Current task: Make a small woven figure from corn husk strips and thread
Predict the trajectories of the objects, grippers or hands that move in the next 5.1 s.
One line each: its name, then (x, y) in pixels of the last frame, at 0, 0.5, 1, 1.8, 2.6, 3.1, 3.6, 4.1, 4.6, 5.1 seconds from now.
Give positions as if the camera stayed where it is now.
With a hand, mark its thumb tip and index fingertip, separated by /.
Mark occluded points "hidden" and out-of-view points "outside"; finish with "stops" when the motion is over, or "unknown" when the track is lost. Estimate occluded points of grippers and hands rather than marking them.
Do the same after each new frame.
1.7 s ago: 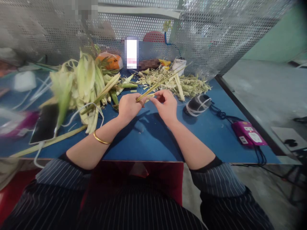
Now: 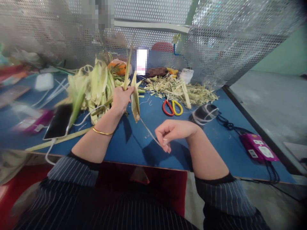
wide pale corn husk leaf: (135, 99) (140, 109) (140, 122) (142, 123) (145, 118) (142, 114) (137, 108) stops
narrow folded corn husk strip: (128, 72) (146, 80) (159, 99) (161, 105) (158, 97) (151, 90) (139, 86) (135, 83) (140, 85) (139, 85)
red and yellow scissors: (172, 105) (172, 105) (172, 105) (172, 105) (172, 105) (171, 106) (170, 109) (164, 105) (167, 109) (165, 111)
left hand: (133, 86)/(131, 93) (145, 97)/(143, 101) (154, 110)/(151, 114) (153, 114)/(151, 118) (157, 112)/(154, 115) (153, 106)/(151, 108) (147, 98)/(145, 101) (144, 95)/(141, 98) (149, 98)/(144, 102) (148, 98)/(141, 103)
right hand: (164, 145)/(164, 144) (190, 89)/(191, 85) (159, 106)/(156, 107) (157, 109)/(158, 113) (178, 99)/(177, 100) (172, 109)/(176, 106) (170, 114)/(174, 106) (165, 107)/(165, 104) (160, 110)/(160, 109) (158, 112)/(158, 111)

